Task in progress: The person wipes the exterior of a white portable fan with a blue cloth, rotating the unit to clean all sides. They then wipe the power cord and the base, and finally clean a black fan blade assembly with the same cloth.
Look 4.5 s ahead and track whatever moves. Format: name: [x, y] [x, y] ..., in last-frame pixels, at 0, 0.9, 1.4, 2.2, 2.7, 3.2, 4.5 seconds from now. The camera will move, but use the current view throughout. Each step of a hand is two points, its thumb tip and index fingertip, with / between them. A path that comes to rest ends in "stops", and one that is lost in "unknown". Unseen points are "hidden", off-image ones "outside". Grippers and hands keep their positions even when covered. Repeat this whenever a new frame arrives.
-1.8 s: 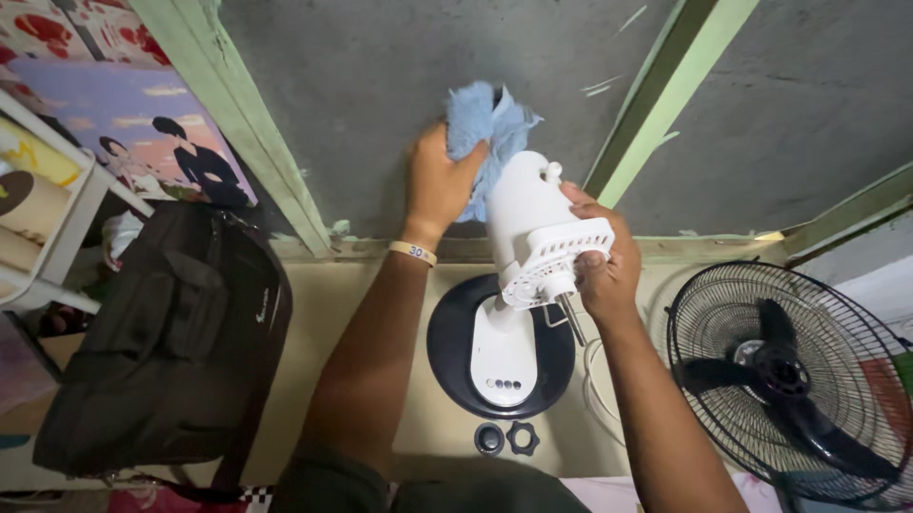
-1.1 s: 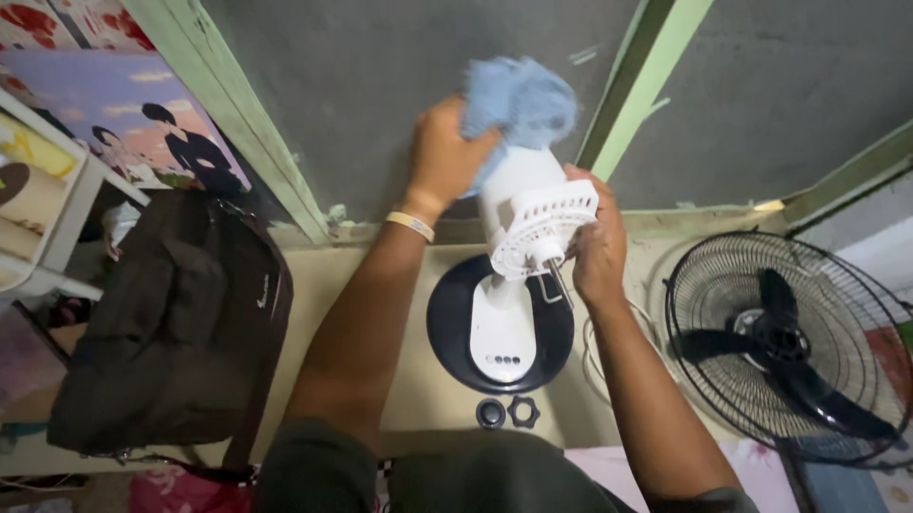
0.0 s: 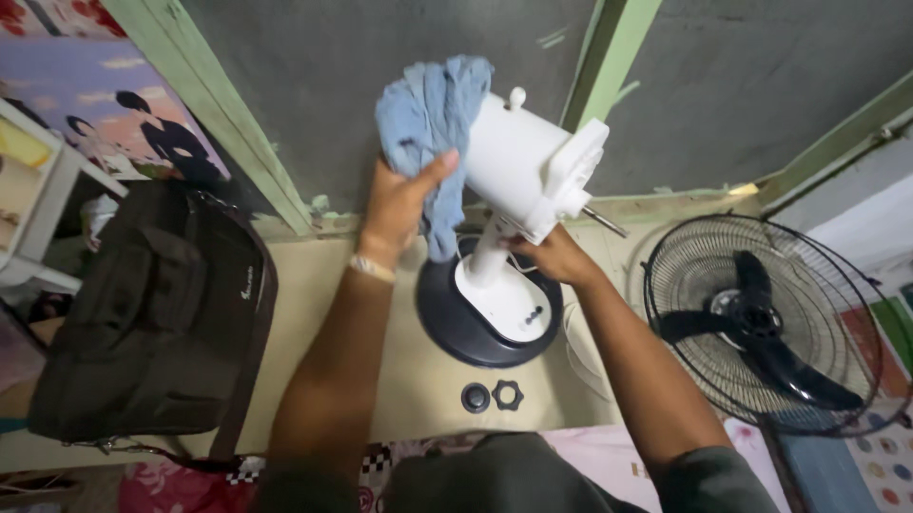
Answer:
blue cloth: [432, 128] [420, 226] [387, 153] [498, 176] [383, 69] [458, 182] [428, 263]
white fan body with black base: [521, 182] [508, 209] [504, 210] [514, 218] [497, 205] [511, 210] [493, 212]
left hand: [452, 159]/[447, 129] [457, 257]/[433, 223] [424, 185]/[407, 159] [526, 135]/[492, 135] [383, 38]/[379, 37] [487, 141]/[491, 126] [445, 225]/[463, 203]
right hand: [505, 247]/[501, 216] [512, 263]/[494, 240] [644, 130]/[628, 119] [575, 164]/[555, 126] [577, 163]/[559, 125] [576, 163]/[555, 127] [572, 163]/[548, 127]

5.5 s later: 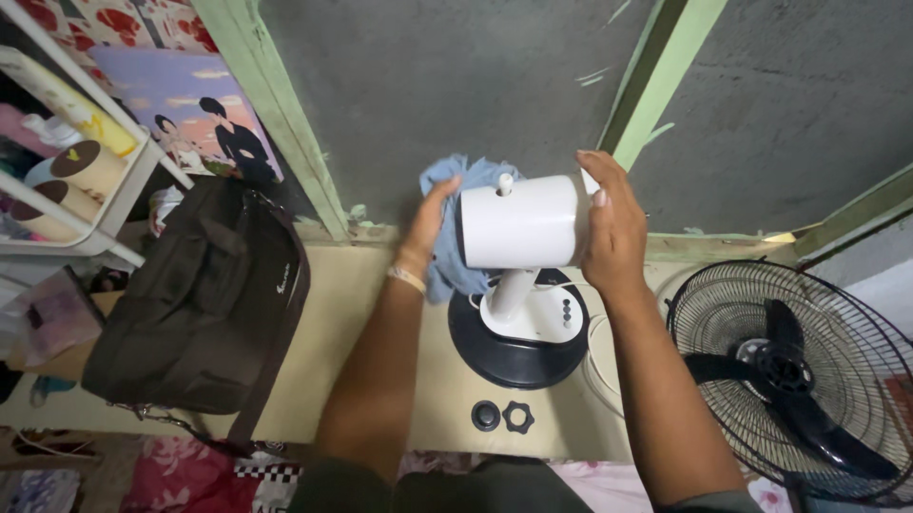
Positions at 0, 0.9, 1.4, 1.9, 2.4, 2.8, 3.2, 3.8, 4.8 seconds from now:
blue cloth: [454, 228] [502, 299] [522, 287] [501, 308] [424, 311] [433, 320] [471, 289] [514, 339] [476, 340]
white fan body with black base: [521, 231] [518, 231] [514, 229] [518, 227] [531, 241] [554, 248] [573, 246] [573, 243] [565, 246]
left hand: [451, 177]/[471, 177] [507, 293]/[493, 269] [536, 290]/[510, 257] [507, 306]/[496, 282] [392, 298]/[408, 283] [394, 310]/[417, 290] [465, 310]/[475, 283] [559, 353]/[555, 324] [511, 344]/[514, 327]
right hand: [604, 191]/[580, 161] [536, 275]/[529, 263] [539, 279]/[531, 259] [502, 272]/[514, 253] [511, 281]/[511, 260] [537, 267]/[524, 255] [551, 260]/[535, 250] [546, 269]/[530, 262] [615, 230]/[617, 196]

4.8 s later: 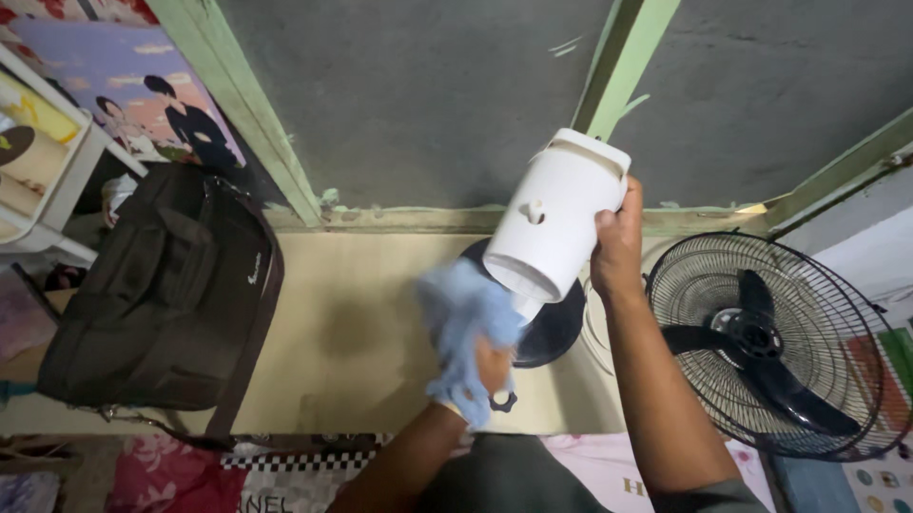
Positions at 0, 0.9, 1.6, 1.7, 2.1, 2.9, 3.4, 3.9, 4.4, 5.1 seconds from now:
blue cloth: [465, 325] [470, 265] [475, 287] [476, 291] [485, 303] [515, 331] [505, 325] [498, 325] [495, 320] [462, 297]
left hand: [501, 327]/[503, 309] [479, 286]/[460, 266] [529, 310]/[515, 286] [517, 317]/[510, 295] [496, 307]/[490, 297] [536, 339]/[542, 319] [505, 334]/[502, 325] [498, 282]/[490, 263] [484, 316]/[491, 293] [465, 281]/[462, 260]
right hand: [605, 207]/[605, 171] [611, 216]/[604, 182] [608, 218]/[607, 184] [611, 219]/[608, 185] stops

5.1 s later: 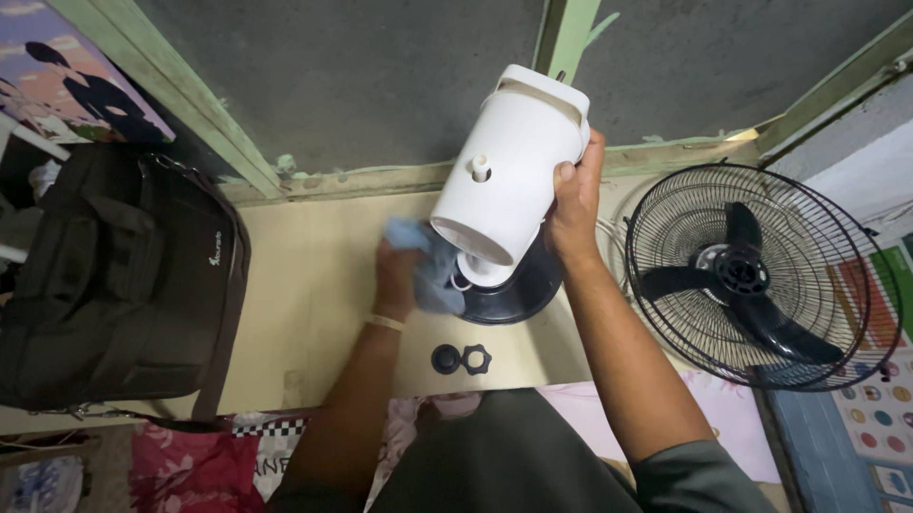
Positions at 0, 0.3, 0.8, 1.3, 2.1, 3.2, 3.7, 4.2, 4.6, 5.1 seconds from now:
blue cloth: [427, 262] [432, 242] [445, 273] [415, 266] [489, 289] [523, 264] [512, 286] [496, 294] [358, 238] [437, 255]
left hand: [427, 246]/[423, 223] [433, 216]/[429, 196] [451, 265]/[453, 253] [404, 255]/[404, 239] [535, 296]/[546, 286] [551, 279]/[557, 270] [540, 312]/[554, 296] [468, 307]/[496, 299] [382, 238]/[375, 196] [451, 254]/[450, 245]

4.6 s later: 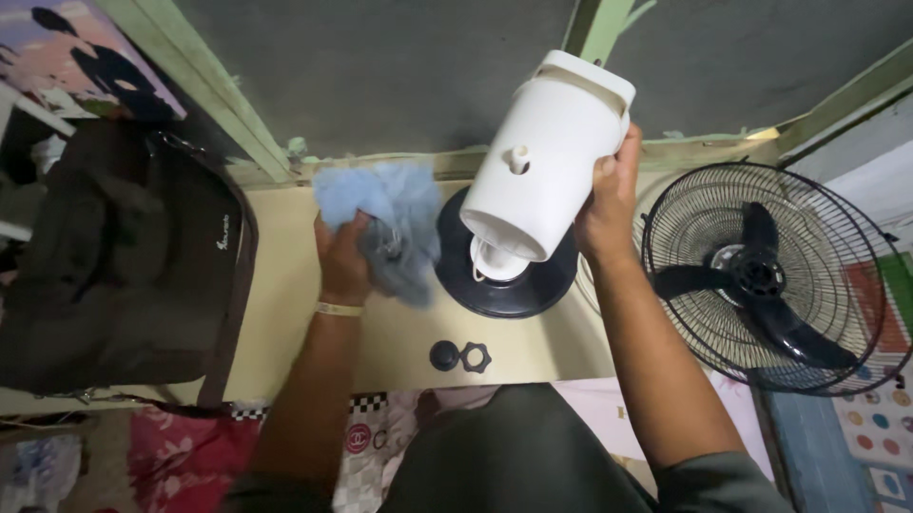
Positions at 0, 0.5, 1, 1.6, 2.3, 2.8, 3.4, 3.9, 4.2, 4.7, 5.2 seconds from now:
blue cloth: [385, 221] [463, 243] [481, 237] [396, 234] [444, 258] [488, 317] [471, 299] [442, 276] [425, 230] [444, 246] [456, 251]
white fan body with black base: [545, 165] [534, 160] [558, 161] [568, 155] [566, 156] [559, 159] [543, 156] stops
round black blade cap: [444, 355] [444, 355] [444, 355] [444, 355] [444, 355] [444, 355] [444, 355] [444, 355] [434, 351] [499, 320] [572, 315]
black star-shaped lock nut: [475, 356] [475, 356] [475, 356] [475, 356] [475, 356] [475, 356] [486, 374] [479, 337] [440, 349] [505, 318] [581, 313]
left hand: [410, 222]/[405, 178] [478, 242]/[479, 233] [525, 266]/[505, 227] [359, 226]/[363, 206] [444, 278]/[444, 255] [493, 322]/[503, 305] [474, 317]/[483, 296] [427, 277]/[431, 259] [406, 231]/[396, 206] [431, 242]/[423, 220] [450, 239]/[438, 218]
right hand: [610, 163]/[600, 118] [601, 143]/[603, 119] [634, 136]/[624, 118] [612, 200]/[595, 181] [511, 240]/[513, 235] [505, 244]/[508, 241] [499, 375]/[481, 359] [478, 364]/[458, 336] [447, 372]/[417, 359] [510, 340]/[492, 327] [575, 334]/[565, 317]

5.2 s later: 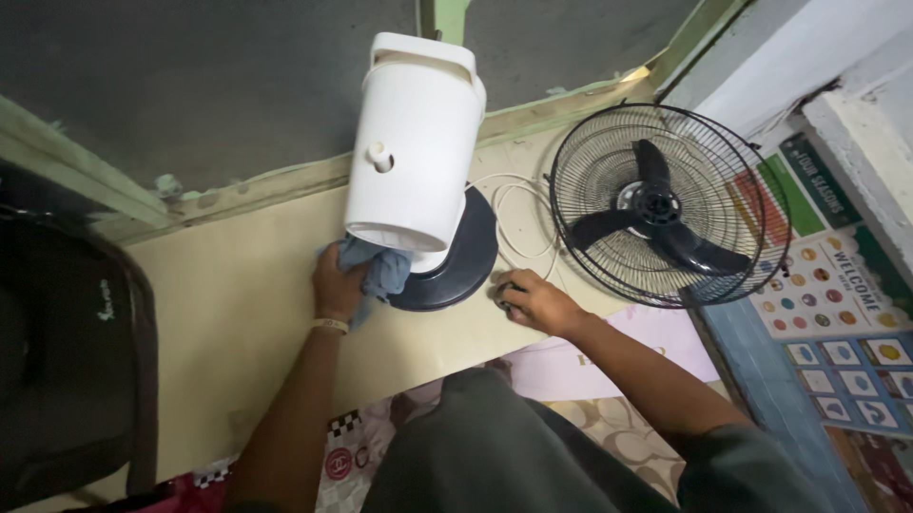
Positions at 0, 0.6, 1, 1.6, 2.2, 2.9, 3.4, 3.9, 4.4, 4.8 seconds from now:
blue cloth: [377, 271] [375, 274] [375, 275] [363, 272] [354, 263] [380, 307] [363, 262] [391, 324] [365, 261] [265, 206]
white fan body with black base: [414, 154] [414, 154] [414, 154] [414, 154] [425, 147] [421, 151] [428, 155] [413, 178] [419, 182] [428, 171]
round black blade cap: [505, 295] [648, 231] [640, 226] stops
black star-shaped lock nut: [511, 291] [654, 228] [691, 220] [669, 227] stops
left hand: [367, 260]/[348, 244] [373, 260]/[352, 246] [370, 263]/[350, 247] [347, 275]/[333, 256] [379, 286]/[350, 256] [386, 326]/[379, 302] [373, 268]/[355, 242] [410, 345]/[396, 316] [366, 261]/[370, 239] [280, 226]/[250, 202]
right hand: [512, 312]/[497, 299] [638, 242]/[644, 218] [673, 225]/[688, 205] [584, 195]/[591, 162] [416, 233]/[411, 222] [408, 232]/[412, 226] [415, 238]/[408, 209] [435, 256]/[408, 220] [428, 250]/[407, 204] [431, 255]/[421, 202]

